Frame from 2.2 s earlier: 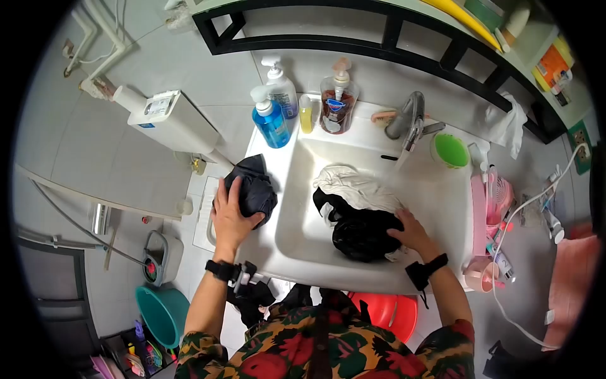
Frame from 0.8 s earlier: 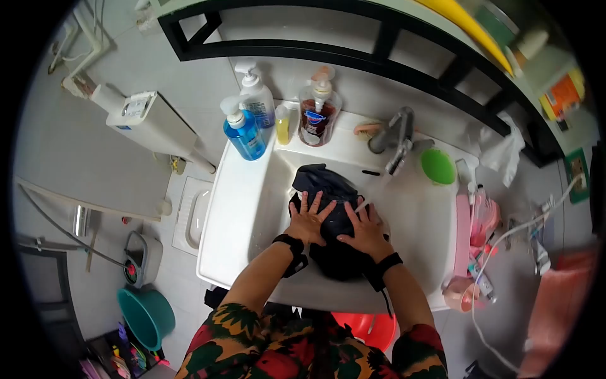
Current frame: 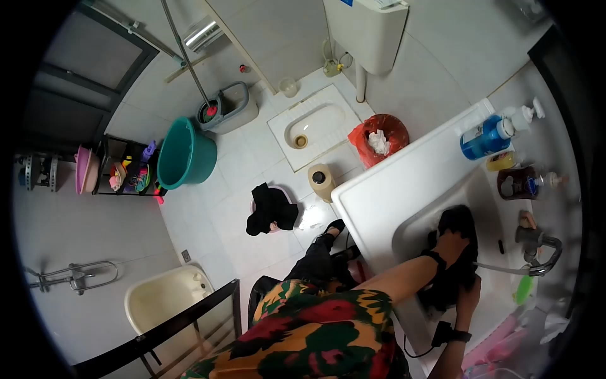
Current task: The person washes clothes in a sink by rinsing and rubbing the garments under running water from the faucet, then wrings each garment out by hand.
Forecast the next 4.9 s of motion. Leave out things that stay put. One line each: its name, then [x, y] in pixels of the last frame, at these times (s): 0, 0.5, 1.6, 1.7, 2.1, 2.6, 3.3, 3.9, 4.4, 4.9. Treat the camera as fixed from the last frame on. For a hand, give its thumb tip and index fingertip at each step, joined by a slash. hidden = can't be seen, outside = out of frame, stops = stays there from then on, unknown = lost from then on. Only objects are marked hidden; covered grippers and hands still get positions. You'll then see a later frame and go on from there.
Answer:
dark navy garment: [458, 237] [473, 255] [468, 247] [466, 251] [493, 268] [472, 243] [474, 248] [475, 264] [471, 244] [480, 260]
white garment: [465, 237] [465, 237] [448, 262] [452, 270] [478, 281] [446, 257] [455, 260] [457, 261] [461, 299] [454, 271]
left hand: [451, 253]/[465, 241] [468, 243]/[482, 230] [448, 260]/[456, 257] [449, 264]/[459, 262] [476, 263]/[489, 271] [430, 264]/[462, 237] [450, 245]/[462, 240] [444, 258]/[475, 226] [430, 267]/[462, 249] [446, 262]/[470, 237]
right hand: [462, 280]/[474, 272] [480, 298]/[493, 294] [473, 279]/[490, 266] [462, 283]/[477, 266] [495, 299]/[498, 294] [450, 275]/[471, 263] [455, 277]/[463, 275] [435, 290]/[449, 277] [439, 279]/[462, 254] [477, 295]/[482, 290]

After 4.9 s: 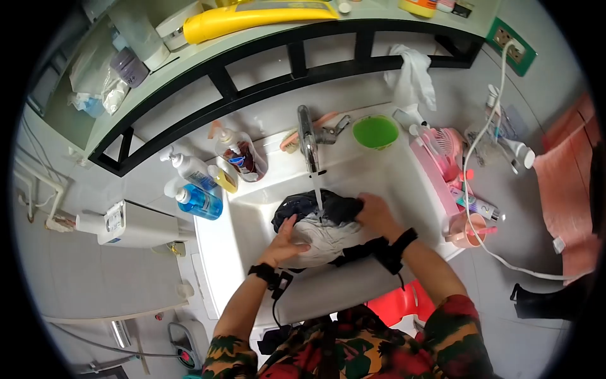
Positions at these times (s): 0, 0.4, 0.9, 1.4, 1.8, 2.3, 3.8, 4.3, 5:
dark navy garment: [320, 207] [352, 198] [365, 207] [400, 194] [358, 201] [352, 205] [344, 206] [321, 143] [364, 213]
white garment: [322, 240] [313, 241] [304, 246] [237, 225] [271, 218] [256, 238] stops
black garment: [358, 252] [375, 244] [358, 259] [286, 242] [301, 237] [289, 235] stops
left hand: [309, 249]/[298, 214] [363, 253]/[367, 221] [340, 250]/[358, 239] [222, 232]/[222, 215] [263, 232]/[258, 206] [339, 230]/[340, 212] [332, 220]/[335, 207] [309, 152]/[301, 117] [335, 197]/[355, 200]
right hand: [358, 210]/[357, 201] [396, 193]/[399, 182] [418, 192]/[419, 181] [430, 167]/[430, 152] [361, 223]/[361, 200] [368, 227]/[370, 219] [355, 232]/[353, 209] [346, 180]/[350, 169] [378, 234]/[372, 193]

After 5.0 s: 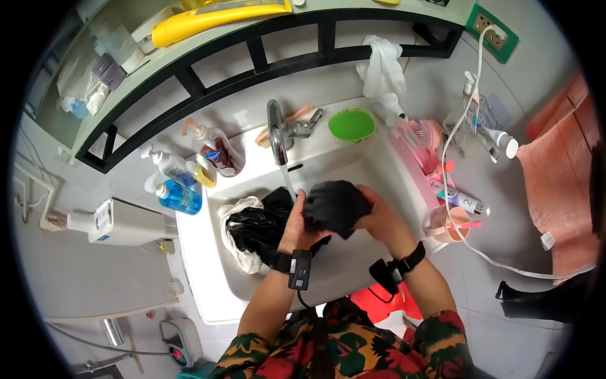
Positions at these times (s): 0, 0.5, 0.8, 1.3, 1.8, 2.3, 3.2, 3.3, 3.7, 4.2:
dark navy garment: [335, 207] [325, 217] [310, 227] [311, 213] [330, 193] [333, 205] [279, 203] [278, 203] [319, 207] [327, 213]
left hand: [306, 191]/[328, 194] [295, 208]/[312, 206] [317, 238]/[298, 205] [315, 213]/[295, 206] [338, 218]/[327, 203] [314, 204]/[308, 195] [133, 185]/[132, 173] [149, 195]/[146, 184] [260, 220]/[260, 213] [307, 219]/[307, 207]
right hand: [348, 228]/[342, 186] [350, 186]/[329, 176] [309, 200]/[299, 193] [317, 193]/[320, 186] [355, 197]/[355, 195] [350, 198]/[355, 189] [327, 204]/[330, 186] [330, 211]/[336, 195] [348, 209]/[361, 204] [334, 183]/[335, 194]

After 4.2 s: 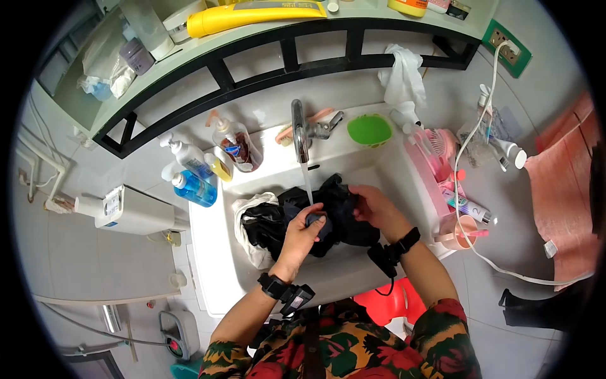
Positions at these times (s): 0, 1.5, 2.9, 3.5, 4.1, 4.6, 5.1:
dark navy garment: [343, 212] [347, 174] [315, 215] [298, 223] [308, 217] [315, 200] [310, 203]
left hand: [324, 217]/[324, 206] [309, 201]/[296, 196] [295, 215]/[315, 211] [292, 227]/[304, 217] [309, 215]/[311, 204] [316, 218]/[307, 187] [289, 197]/[307, 193]
right hand: [351, 183]/[351, 195] [360, 164]/[363, 145] [355, 185]/[337, 176] [331, 190]/[333, 170] [319, 188]/[321, 183] [319, 199]/[322, 184] [320, 216]/[329, 200]

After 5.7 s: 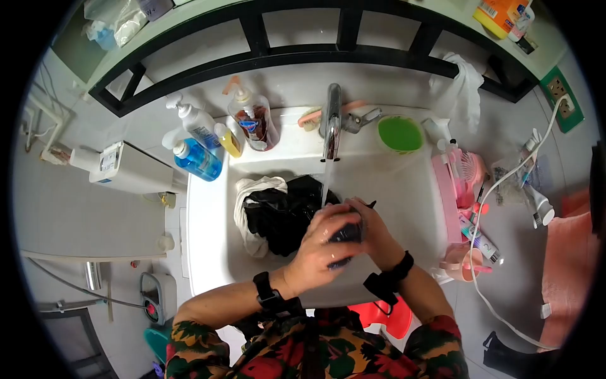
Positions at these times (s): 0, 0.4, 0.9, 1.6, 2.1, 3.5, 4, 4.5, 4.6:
dark navy garment: [347, 235] [346, 247] [331, 245] [198, 234] [200, 226] stops
white garment: [244, 210] [244, 210] [244, 210] [244, 210] [244, 210] [304, 198] [320, 202] [301, 213] [303, 211]
black garment: [283, 212] [283, 212] [283, 212] [283, 212] [286, 220] [373, 206] [376, 219] stops
left hand: [348, 252]/[358, 243] [348, 294]/[354, 293] [327, 282]/[335, 278] [214, 237]/[194, 213] [227, 236]/[211, 208] [295, 213]/[302, 191] [299, 193]/[281, 178] [287, 196]/[286, 188] [303, 198]/[302, 186]
right hand: [342, 227]/[339, 208] [338, 230]/[340, 227] [328, 224]/[331, 220] [221, 277]/[209, 249] [312, 228]/[317, 214] [343, 204]/[334, 197] [359, 225]/[366, 212] [336, 233]/[331, 218] [334, 236]/[330, 223]

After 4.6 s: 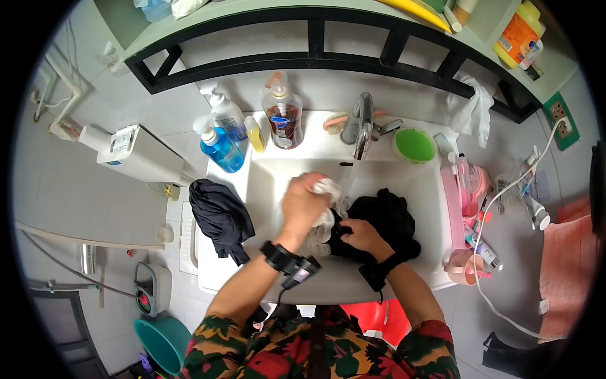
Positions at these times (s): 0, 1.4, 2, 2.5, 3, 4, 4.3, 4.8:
white garment: [324, 208] [328, 232] [347, 224] [349, 203] [351, 228] [304, 212] [318, 232] [297, 128]
left hand: [329, 195]/[329, 183] [314, 228]/[313, 213] [331, 237]/[329, 209] [342, 217]/[351, 201] [332, 228]/[336, 222] [240, 178]/[245, 152] [306, 220]/[319, 175] [226, 35]/outside
right hand: [347, 236]/[344, 224] [355, 236]/[362, 221] [369, 238]/[373, 210] [363, 217]/[361, 202] [372, 241]/[379, 214] [358, 208]/[356, 194] [324, 211]/[315, 194] [310, 243]/[337, 186]

